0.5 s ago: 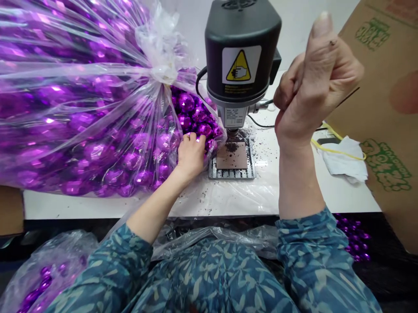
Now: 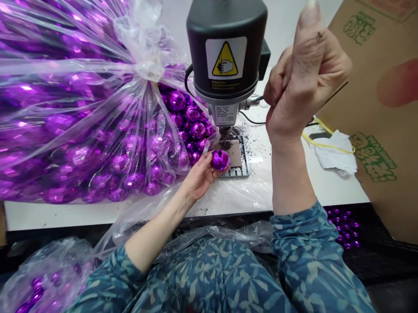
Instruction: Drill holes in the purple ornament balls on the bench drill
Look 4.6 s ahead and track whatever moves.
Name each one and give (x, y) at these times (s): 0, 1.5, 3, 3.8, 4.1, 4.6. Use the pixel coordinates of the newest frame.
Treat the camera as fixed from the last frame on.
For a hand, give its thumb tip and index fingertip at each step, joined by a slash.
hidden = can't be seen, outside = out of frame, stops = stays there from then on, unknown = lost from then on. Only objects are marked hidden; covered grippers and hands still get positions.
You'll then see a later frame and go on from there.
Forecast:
purple ornament ball: (221, 161) (226, 150) (226, 149) (216, 226) hidden hidden
left hand: (214, 153)/(217, 154) (232, 157)/(220, 147) (231, 157)/(220, 147) (216, 239)/(220, 229) (195, 153)/(202, 146) (201, 147)/(212, 147)
right hand: (313, 15)/(279, 76) (334, 20)/(277, 91) (298, 76)/(278, 127) outside/(294, 73) outside/(294, 73) outside/(292, 76)

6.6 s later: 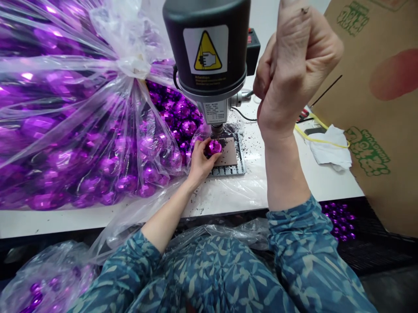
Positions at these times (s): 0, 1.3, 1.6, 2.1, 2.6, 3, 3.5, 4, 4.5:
drill press feed lever: (250, 94) (246, 96) (244, 101) (246, 104) (247, 92) stops
purple ornament ball: (214, 148) (220, 147) (221, 148) (220, 148) (218, 153) (227, 229) hidden hidden hidden
left hand: (220, 153)/(212, 138) (226, 155)/(215, 142) (226, 154)/(215, 141) (226, 154)/(216, 142) (225, 158)/(213, 147) (230, 245)/(233, 224) (196, 145)/(202, 137) (198, 146)/(201, 135) (209, 149)/(202, 139)
right hand: outside/(283, 60) (311, 49)/(259, 105) (272, 94)/(251, 73) (266, 111)/(261, 139) outside/(283, 61) outside/(280, 63) outside/(284, 62) outside/(281, 64) outside/(279, 62)

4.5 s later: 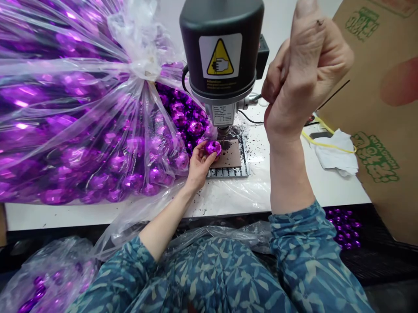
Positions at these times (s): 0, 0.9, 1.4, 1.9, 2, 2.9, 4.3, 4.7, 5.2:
drill press feed lever: (259, 97) (258, 99) (251, 105) (251, 108) (252, 108) (256, 100) (255, 101) (258, 100) (260, 100)
purple ornament ball: (214, 149) (224, 150) (225, 149) (224, 149) (225, 149) (224, 179) hidden hidden hidden
purple ornament ball: hidden hidden hidden hidden hidden hidden (220, 161) (215, 148) (216, 149)
left hand: (214, 151)/(207, 141) (230, 156)/(219, 144) (230, 156)/(219, 144) (230, 156)/(220, 144) (230, 156)/(220, 144) (230, 187)/(225, 172) (214, 152)/(221, 157) (220, 153)/(207, 142) (219, 153)/(210, 143)

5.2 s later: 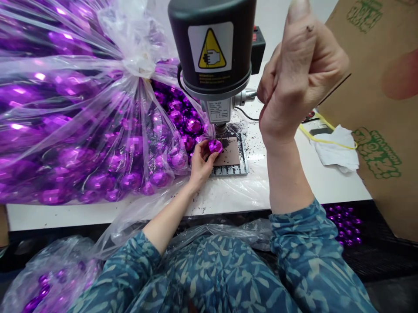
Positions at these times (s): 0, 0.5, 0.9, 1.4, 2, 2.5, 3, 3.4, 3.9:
drill press feed lever: (255, 94) (256, 88) (257, 85) (250, 95) (250, 99) (252, 102) (253, 89) (257, 82) (257, 82)
purple ornament ball: (215, 147) (219, 145) (224, 147) (223, 147) (224, 147) (224, 146) (224, 147) (218, 149) (215, 229)
left hand: (218, 151)/(209, 141) (223, 149)/(213, 138) (229, 153)/(219, 140) (228, 155)/(218, 141) (228, 154)/(218, 141) (229, 153)/(219, 141) (229, 153)/(218, 140) (223, 152)/(211, 141) (212, 236)/(223, 232)
right hand: outside/(284, 78) outside/(297, 38) outside/(298, 22) unknown

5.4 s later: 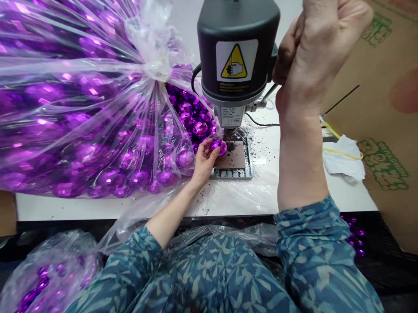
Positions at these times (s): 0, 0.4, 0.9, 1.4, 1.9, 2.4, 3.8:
drill press feed lever: (270, 91) (271, 92) (271, 92) (265, 104) (263, 107) (265, 109) (261, 102)
purple ornament ball: (219, 149) (224, 149) (230, 151) (230, 151) (230, 151) (230, 151) hidden
left hand: (220, 146)/(213, 141) (228, 152)/(219, 143) (234, 157)/(225, 144) stops
right hand: outside/(313, 28) outside/(311, 38) outside/(319, 28) (315, 46)/(288, 102) (315, 87)/(279, 125) (288, 116)/(282, 143) (322, 17)/(299, 86)

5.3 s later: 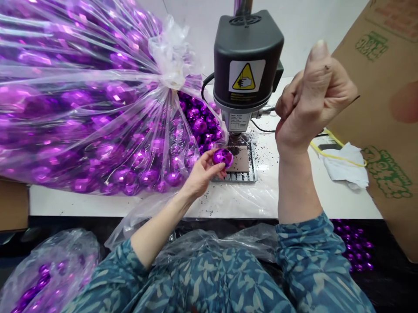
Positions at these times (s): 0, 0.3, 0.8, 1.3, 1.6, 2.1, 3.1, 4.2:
purple ornament ball: (223, 159) (223, 157) (228, 154) (234, 155) (233, 155) (234, 155) (237, 224) hidden
left hand: (226, 163)/(221, 150) (226, 156)/(220, 149) (232, 156)/(224, 146) (238, 161)/(229, 148) (238, 160)/(229, 148) (238, 160)/(229, 148) (241, 240)/(244, 226) (224, 155)/(224, 148)
right hand: (330, 48)/(297, 100) (327, 48)/(297, 103) (329, 48)/(298, 103) (366, 52)/(300, 99) (323, 79)/(290, 124) (295, 117)/(284, 144) (316, 43)/(301, 98) (330, 44)/(296, 102)

